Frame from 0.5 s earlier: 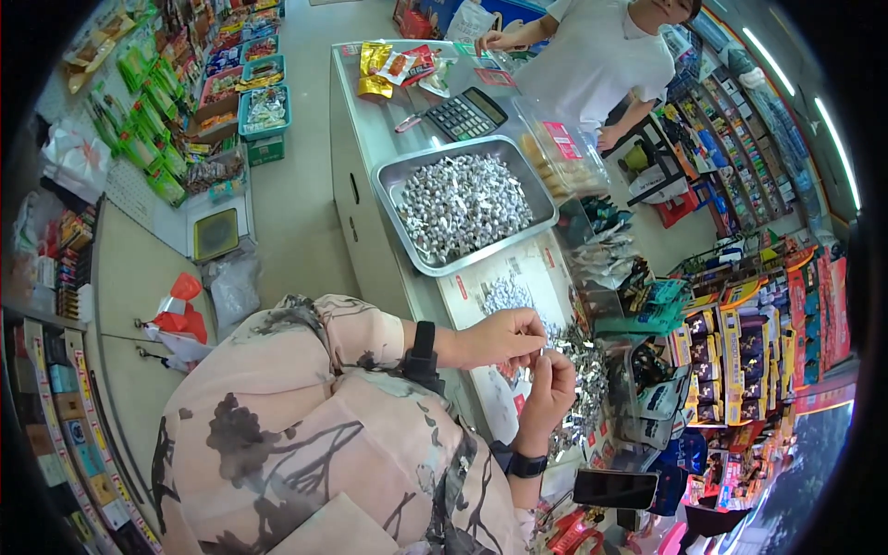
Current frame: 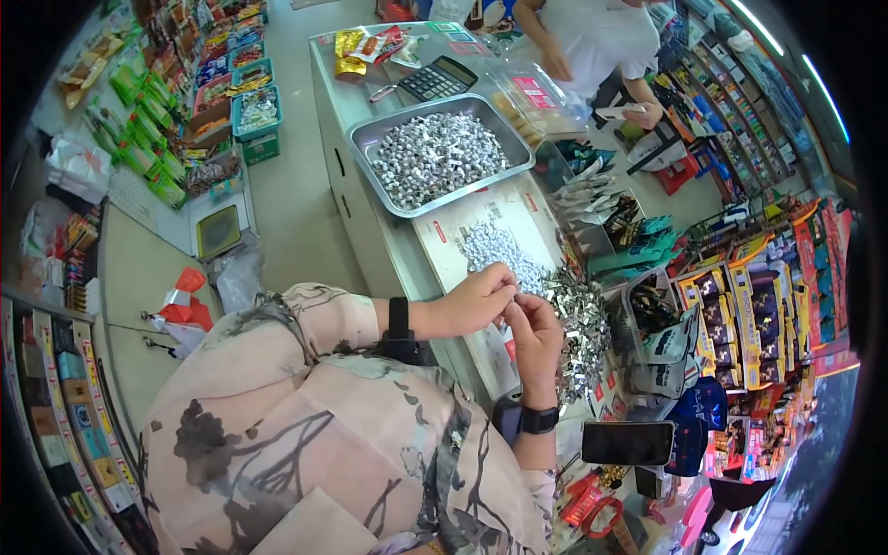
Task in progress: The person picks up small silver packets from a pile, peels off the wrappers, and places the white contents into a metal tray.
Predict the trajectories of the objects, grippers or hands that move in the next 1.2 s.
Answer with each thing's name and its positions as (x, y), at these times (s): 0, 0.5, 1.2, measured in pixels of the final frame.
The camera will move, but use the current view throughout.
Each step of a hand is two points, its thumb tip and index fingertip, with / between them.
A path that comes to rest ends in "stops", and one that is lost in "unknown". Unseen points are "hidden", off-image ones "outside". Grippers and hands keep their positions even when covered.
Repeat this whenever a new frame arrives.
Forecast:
small silver packet with white contents: (516, 294) (531, 266) hidden
left hand: (513, 290)/(512, 291) (527, 249)/(527, 258) (289, 101)/(303, 98)
right hand: (514, 306)/(513, 298) (529, 280)/(531, 270) (302, 138)/(300, 124)

